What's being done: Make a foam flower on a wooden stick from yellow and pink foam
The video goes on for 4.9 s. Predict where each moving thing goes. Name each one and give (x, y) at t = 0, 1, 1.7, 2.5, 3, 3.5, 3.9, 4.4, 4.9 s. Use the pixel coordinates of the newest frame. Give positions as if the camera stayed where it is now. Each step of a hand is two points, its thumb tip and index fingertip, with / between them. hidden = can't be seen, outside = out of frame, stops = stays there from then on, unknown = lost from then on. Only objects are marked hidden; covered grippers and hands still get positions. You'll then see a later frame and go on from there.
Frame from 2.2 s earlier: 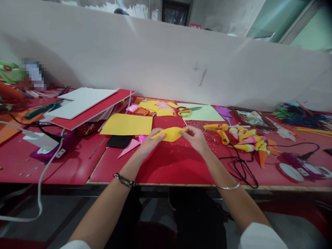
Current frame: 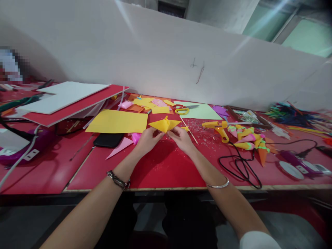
folded yellow foam piece: (165, 125) (160, 128) (159, 130) (166, 137) (167, 134) (164, 129) (164, 130) (168, 134) (169, 134)
left hand: (165, 133)/(165, 133) (166, 132)/(167, 133) (166, 130)/(166, 133) (170, 138)/(158, 145) (168, 134)/(160, 143) (161, 129)/(157, 141) (162, 129)/(158, 140) (164, 133)/(162, 141) (166, 133)/(161, 144)
right hand: (167, 132)/(166, 132) (165, 135)/(162, 133) (169, 131)/(172, 131) (166, 133)/(169, 137) (169, 130)/(174, 137) (169, 137)/(164, 131) (169, 135)/(165, 130) (169, 134)/(168, 135) (171, 131)/(172, 123)

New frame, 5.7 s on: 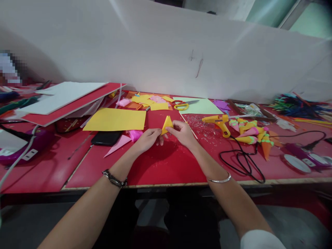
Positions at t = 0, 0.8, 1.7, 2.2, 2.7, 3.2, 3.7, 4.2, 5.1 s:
folded yellow foam piece: (167, 125) (170, 127) (167, 123) (169, 122) (177, 120) (177, 122) (177, 122) (177, 122) (168, 127)
large yellow foam sheet: (116, 120) (116, 120) (116, 120) (116, 120) (116, 120) (115, 119) (160, 122) (144, 102) (133, 106)
left hand: (163, 130)/(167, 139) (168, 136)/(168, 144) (166, 129)/(166, 139) (168, 128)/(165, 141) (150, 129)/(149, 121) (138, 122)/(138, 123) (154, 131)/(160, 128) (115, 101)/(117, 102) (156, 120)/(153, 116)
right hand: (167, 128)/(169, 131) (165, 131)/(168, 134) (167, 125)/(168, 132) (173, 120)/(174, 132) (186, 112)/(175, 123) (183, 115)/(176, 123) (172, 124)/(178, 110) (179, 121)/(180, 111) (173, 125)/(170, 124)

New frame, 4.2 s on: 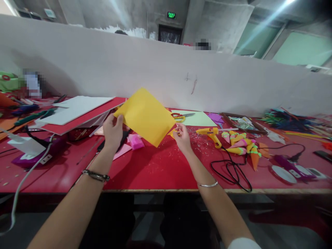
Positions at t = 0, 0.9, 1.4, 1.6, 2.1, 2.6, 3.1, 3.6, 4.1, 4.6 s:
folded yellow foam piece: (172, 134) (165, 138) (159, 137) (155, 135) (155, 135) (153, 136) (155, 136) (152, 136) (154, 128) (164, 129)
large yellow foam sheet: (145, 116) (135, 119) stops
thin wooden stick: (183, 137) (183, 137) (180, 131) (180, 132) (182, 122) (172, 130) (174, 128) (168, 131) (160, 133) (165, 131)
left hand: (122, 116)/(123, 117) (154, 131)/(152, 128) (156, 137)/(155, 136) (155, 136)/(153, 133) (154, 136)/(154, 137) (154, 137)/(154, 138) (154, 137)/(155, 138) (151, 137)/(151, 138) (153, 130)/(153, 132) (160, 128)/(161, 132)
right hand: (174, 132)/(175, 124) (170, 136)/(166, 135) (181, 135)/(179, 132) (186, 140)/(184, 137) (183, 129)/(182, 128) (175, 134)/(175, 134) (174, 131)/(171, 130) (171, 135)/(170, 136) (162, 134)/(162, 138) (166, 132)/(167, 137)

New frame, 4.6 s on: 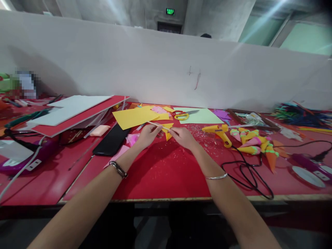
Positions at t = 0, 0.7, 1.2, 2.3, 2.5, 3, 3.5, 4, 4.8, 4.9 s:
thin wooden stick: (168, 130) (165, 132) (165, 132) (166, 133) (164, 134) (163, 135) (165, 135) (164, 135) (166, 139) (165, 138)
left hand: (163, 126)/(163, 131) (163, 129)/(165, 132) (163, 128)/(162, 136) (161, 128)/(159, 134) (161, 130)/(156, 139) (158, 127)/(153, 138) (160, 129)/(159, 131) (159, 127)/(153, 138) (161, 131)/(159, 139) (160, 129)/(155, 138)
right hand: (170, 131)/(171, 136) (165, 131)/(168, 139) (165, 133)/(169, 140) (164, 131)/(163, 134) (163, 134)/(164, 139) (162, 136)/(159, 134) (162, 133)/(161, 140) (161, 135)/(159, 135) (162, 136)/(163, 144) (160, 135)/(162, 142)

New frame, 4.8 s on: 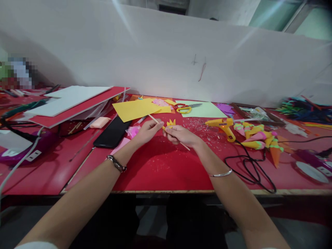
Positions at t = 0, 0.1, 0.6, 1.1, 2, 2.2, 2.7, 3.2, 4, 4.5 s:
folded yellow foam piece: (170, 124) (169, 124) (170, 125) (168, 124) (164, 124) (166, 123) (170, 125) (163, 132) (164, 129) (164, 129)
folded yellow foam piece: (169, 132) (169, 132) (169, 132) (169, 132) (169, 132) (169, 132) (170, 129) (170, 127) (173, 120) (176, 118)
thin wooden stick: (169, 132) (168, 131) (169, 133) (169, 127) (171, 125) (171, 125) (170, 124) (173, 123) (179, 116) (180, 113)
left hand: (164, 123)/(161, 132) (162, 121)/(157, 131) (162, 120)/(157, 128) (162, 119)/(156, 131) (161, 118)/(157, 130) (159, 118)/(157, 127) (164, 125)/(162, 127) (156, 121)/(157, 120) (164, 135)/(157, 122) (156, 128)/(156, 123)
right hand: (165, 128)/(166, 137) (163, 128)/(164, 135) (163, 129)/(164, 139) (164, 128)/(167, 130) (165, 127)/(167, 123) (169, 127)/(169, 120) (169, 129)/(169, 113) (175, 127)/(168, 118) (179, 118)/(174, 116) (183, 117)/(178, 115)

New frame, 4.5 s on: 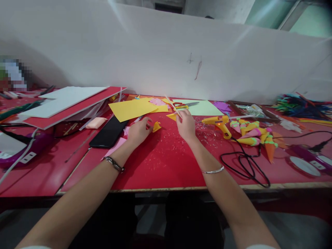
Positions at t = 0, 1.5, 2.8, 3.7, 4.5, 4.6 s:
folded yellow foam piece: (172, 117) (159, 119) (162, 120) (161, 122) (158, 125) (158, 125)
thin wooden stick: (176, 111) (166, 125) (163, 124) (166, 126) stops
left hand: (152, 127)/(152, 122) (162, 124)/(160, 126) (156, 118)/(156, 132) (154, 116)/(155, 131) stops
right hand: (179, 115)/(174, 113) (164, 121)/(163, 129) (161, 124)/(159, 124) (161, 124)/(161, 127) (160, 128)/(155, 123) (159, 127)/(155, 123)

